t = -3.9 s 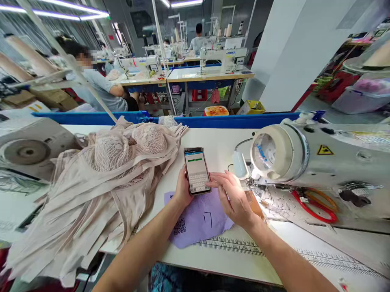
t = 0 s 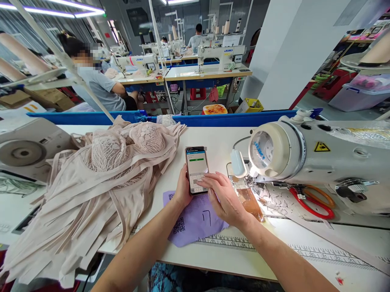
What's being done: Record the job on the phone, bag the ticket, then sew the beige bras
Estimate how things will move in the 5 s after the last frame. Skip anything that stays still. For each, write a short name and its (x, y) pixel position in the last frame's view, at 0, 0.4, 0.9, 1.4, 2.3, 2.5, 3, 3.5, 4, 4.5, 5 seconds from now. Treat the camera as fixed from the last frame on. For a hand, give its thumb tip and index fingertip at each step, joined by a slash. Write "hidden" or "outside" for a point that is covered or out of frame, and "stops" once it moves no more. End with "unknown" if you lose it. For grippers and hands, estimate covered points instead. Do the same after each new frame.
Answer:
right hand: (211, 189)/(199, 184) (214, 190)/(201, 187) (219, 187)/(208, 179) (216, 187)/(204, 181) (219, 186)/(206, 182) (219, 186)/(208, 182) (220, 186)/(207, 181) (215, 186)/(203, 177) (218, 184)/(206, 179) (217, 181)/(209, 164) (217, 180)/(209, 162)

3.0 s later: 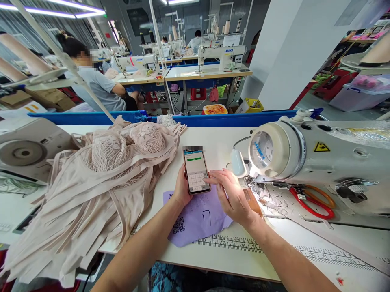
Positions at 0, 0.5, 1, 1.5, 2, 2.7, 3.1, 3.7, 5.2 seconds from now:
black smartphone: (196, 170) (198, 170) (196, 170) (200, 172) (202, 173) (201, 174) (203, 175) (199, 172) (195, 170)
right hand: (220, 186)/(207, 182) (215, 186)/(203, 177) (218, 185)/(206, 180) (217, 181)/(209, 165) (217, 180)/(209, 162) (220, 179)/(211, 162) (221, 177)/(214, 158) (223, 180)/(213, 164) (216, 190)/(204, 188)

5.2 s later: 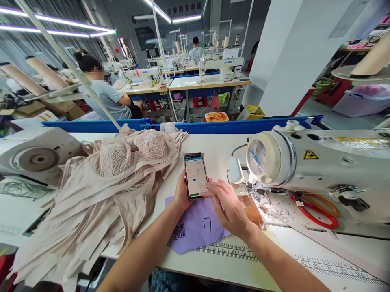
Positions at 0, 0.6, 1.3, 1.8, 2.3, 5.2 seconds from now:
right hand: (216, 196)/(203, 194) (212, 198)/(198, 193) (218, 194)/(205, 186) stops

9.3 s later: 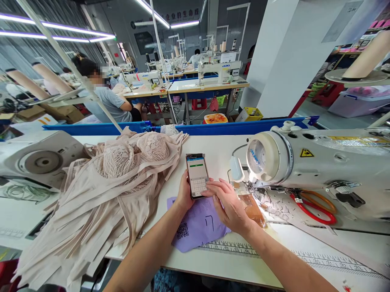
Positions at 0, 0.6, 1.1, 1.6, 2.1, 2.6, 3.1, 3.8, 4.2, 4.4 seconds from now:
right hand: (215, 196)/(203, 191) (215, 195)/(202, 190) (215, 196)/(203, 192) (212, 195)/(199, 188) (215, 196)/(203, 191) (220, 193)/(208, 190) (216, 194)/(204, 189) (222, 191)/(209, 188) stops

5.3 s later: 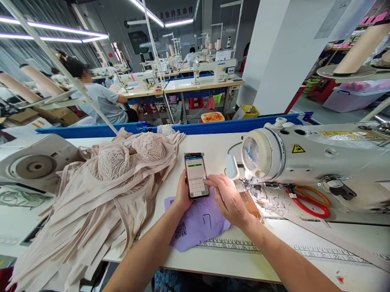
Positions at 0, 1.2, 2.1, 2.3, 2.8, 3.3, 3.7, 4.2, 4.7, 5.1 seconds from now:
right hand: (217, 188)/(205, 182) (215, 189)/(203, 183) (213, 191)/(201, 184) (212, 192)/(200, 184) (214, 190)/(202, 183) (210, 195)/(197, 191) (212, 193)/(199, 190) (215, 185)/(206, 169) (217, 184)/(207, 168) (219, 183)/(210, 167)

